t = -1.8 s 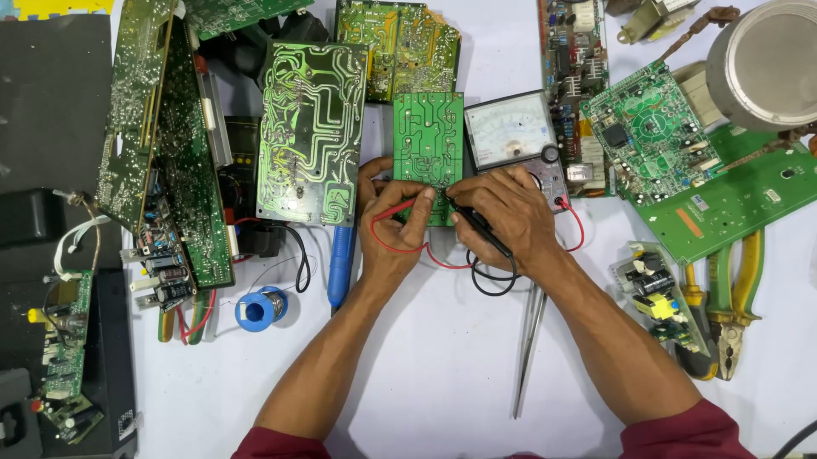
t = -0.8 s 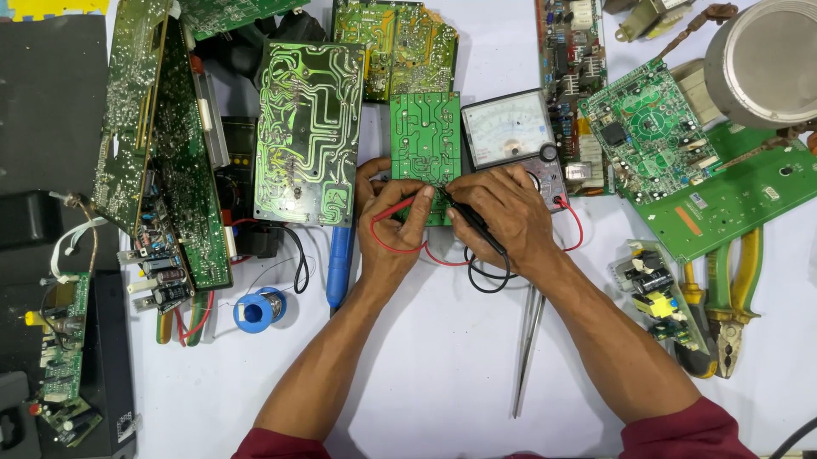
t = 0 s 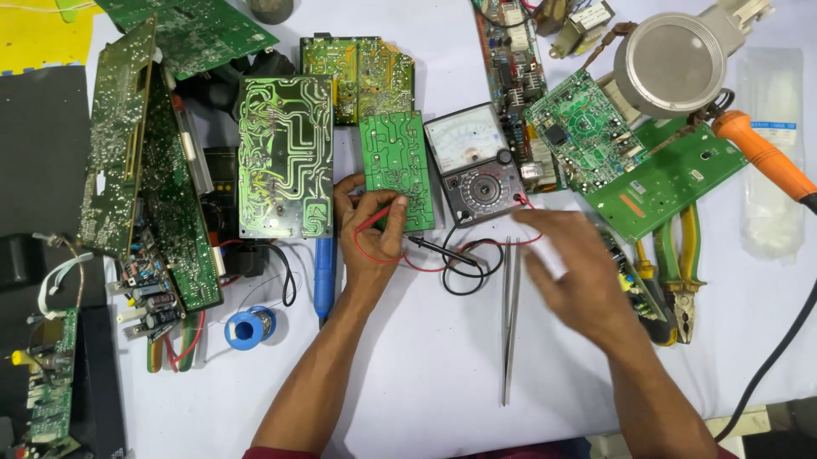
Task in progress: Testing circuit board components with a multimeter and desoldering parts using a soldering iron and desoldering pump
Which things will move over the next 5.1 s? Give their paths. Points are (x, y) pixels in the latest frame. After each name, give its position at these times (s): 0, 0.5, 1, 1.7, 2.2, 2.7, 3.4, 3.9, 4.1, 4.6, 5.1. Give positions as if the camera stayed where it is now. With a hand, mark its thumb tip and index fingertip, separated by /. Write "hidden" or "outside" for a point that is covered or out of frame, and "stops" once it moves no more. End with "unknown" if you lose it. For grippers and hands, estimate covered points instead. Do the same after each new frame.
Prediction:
small green circuit board: (397, 170) (394, 186) (401, 180) stops
red multimeter probe: (374, 219) hidden hidden (366, 299) stops
orange soldering iron: (756, 150) (759, 154) (715, 184) (641, 236) (530, 288) (601, 214) (495, 273) (500, 272) (503, 271) (627, 232) (547, 269)
blue and yellow desoldering pump: (324, 265) (324, 265) (328, 230) (391, 278) (473, 348) (417, 324) (297, 161) (314, 164) (315, 163) (467, 301) (472, 307)
left hand: (403, 200)/(399, 199) (424, 294)/(434, 238) (352, 264)/(326, 232) (389, 323)/(373, 296) (456, 365)/(445, 351) (428, 356)/(425, 306) (290, 164)/(302, 116) (314, 169)/(327, 125) (312, 174)/(327, 129) (451, 320)/(452, 300) (454, 324)/(460, 307)
right hand: (526, 249)/(519, 216) (760, 166)/(785, 142) unknown

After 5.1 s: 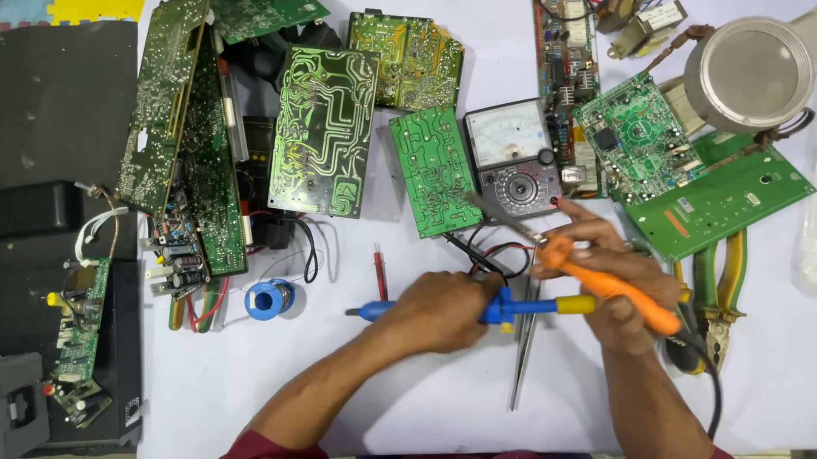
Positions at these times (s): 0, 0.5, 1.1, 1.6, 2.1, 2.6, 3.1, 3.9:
orange soldering iron: (591, 277) (553, 252) (548, 262) (546, 260) (546, 259) (733, 226) (545, 251) (528, 254)
blue and yellow desoldering pump: (498, 307) (369, 126) (347, 131) (350, 130) (363, 131) (415, 175) (518, 311) (324, 141)
left hand: (473, 322)/(481, 306) (378, 131)/(401, 101) (335, 118)/(358, 100) (338, 119)/(360, 99) (357, 120)/(373, 104) (464, 190)/(439, 172) (495, 321)/(498, 312) (317, 138)/(347, 110)
right hand: (629, 302)/(590, 252) (537, 255)/(539, 229) (528, 253)/(531, 242) (525, 253)/(527, 240) (524, 252)/(526, 238) (731, 252)/(744, 211) (548, 276)/(532, 237) (516, 252)/(516, 239)

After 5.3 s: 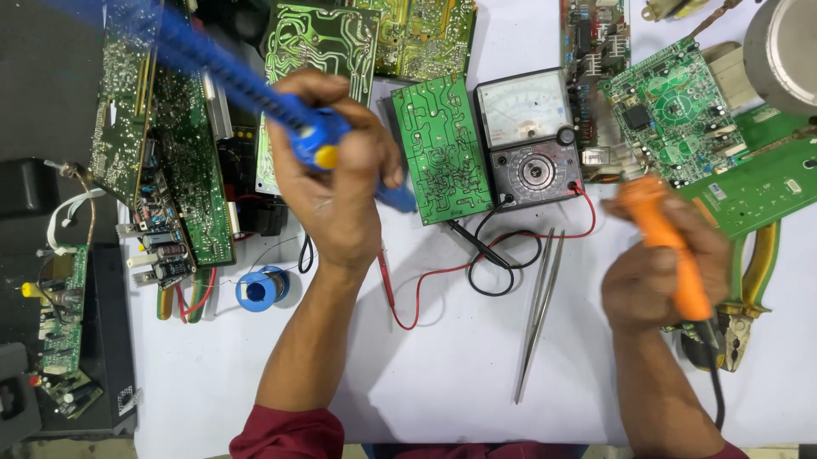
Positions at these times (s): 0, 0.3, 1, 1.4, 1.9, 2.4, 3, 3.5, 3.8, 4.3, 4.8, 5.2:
orange soldering iron: (660, 232) (816, 159) (575, 237) (625, 214) (544, 246) (537, 250) (591, 254) (760, 245) (591, 278) (581, 245) (543, 255) (539, 254)
blue and yellow desoldering pump: (319, 135) (535, 270) (540, 297) (439, 193) (281, 127) (314, 126) (337, 145) (541, 295) (551, 314) (310, 143) (296, 124) (312, 132)
left hand: (363, 136)/(338, 98) (526, 297)/(523, 272) (511, 301)/(522, 294) (487, 231)/(473, 171) (266, 122)/(288, 91) (312, 124)/(325, 95) (395, 149)/(352, 111) (511, 293)/(529, 276) (517, 307)/(528, 300) (383, 161)/(364, 110) (274, 124)/(315, 90) (296, 135)/(330, 95)
right hand: (676, 244)/(678, 204) outside/(803, 154) (615, 274)/(567, 216) (625, 220)/(624, 190) (530, 242)/(528, 225) (522, 248)/(521, 232) (585, 254)/(577, 233) (812, 296)/(770, 231) (599, 314)/(561, 259) (567, 243)/(560, 224) (521, 252)/(518, 238) (519, 255)/(511, 238)

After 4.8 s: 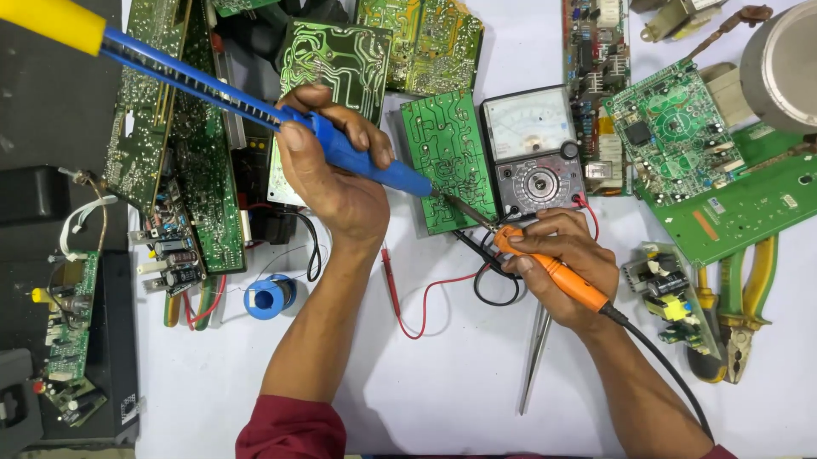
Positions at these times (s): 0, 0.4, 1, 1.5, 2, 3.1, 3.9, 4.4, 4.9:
orange soldering iron: (543, 261) (540, 261) (547, 261) (737, 217) (563, 259) (583, 268) outside (583, 255) (630, 241)
blue and yellow desoldering pump: (310, 133) (325, 140) (341, 142) (525, 287) (545, 306) (378, 151) (507, 230) (551, 303) (445, 203)
left hand: (290, 132)/(328, 101) (310, 142)/(342, 106) (335, 147)/(354, 117) (509, 302)/(511, 280) (521, 321)/(527, 301) (391, 163)/(393, 133) (517, 261)/(510, 219) (523, 302)/(530, 289) (477, 247)/(460, 197)
right hand: (521, 258)/(518, 245) (520, 262)/(512, 245) (533, 262)/(525, 241) (802, 257)/(743, 184) (588, 293)/(544, 240) (560, 258)/(553, 249) outside/(816, 193) (603, 286)/(570, 227) (624, 240)/(609, 219)

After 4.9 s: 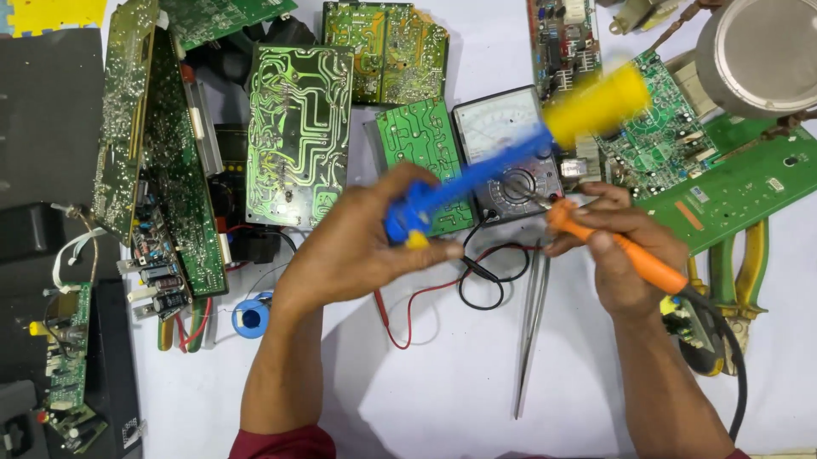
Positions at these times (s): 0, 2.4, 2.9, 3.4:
orange soldering iron: (604, 238) outside outside outside
blue and yellow desoldering pump: (411, 214) (356, 242) (344, 243) (338, 247)
left hand: (446, 256)/(427, 207) (364, 291)/(347, 240) (357, 276)/(341, 229) (356, 278)/(337, 232)
right hand: (597, 238)/(583, 217) outside unknown

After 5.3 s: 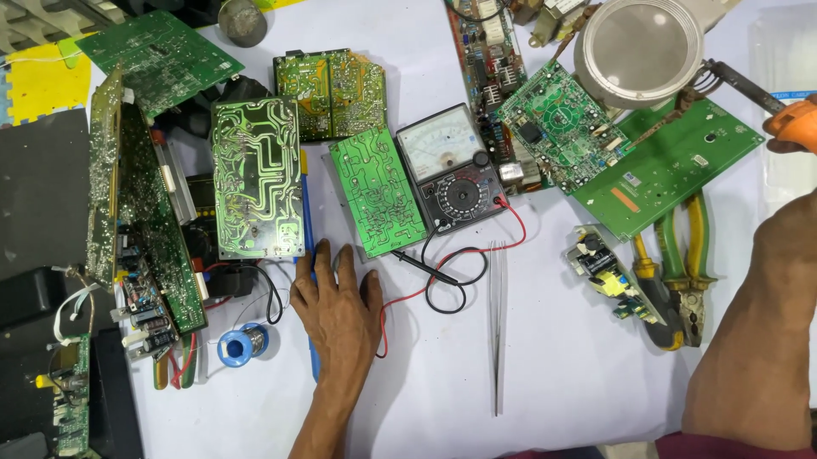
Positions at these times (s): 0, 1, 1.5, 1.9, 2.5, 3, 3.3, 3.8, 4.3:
orange soldering iron: hidden (741, 91) (714, 98) (692, 102) stops
left hand: (370, 274)/(345, 248) (370, 276)/(351, 245) (371, 253)/(345, 217) (384, 214)/(331, 183) (368, 199)/(326, 173) (370, 203)/(332, 178) stops

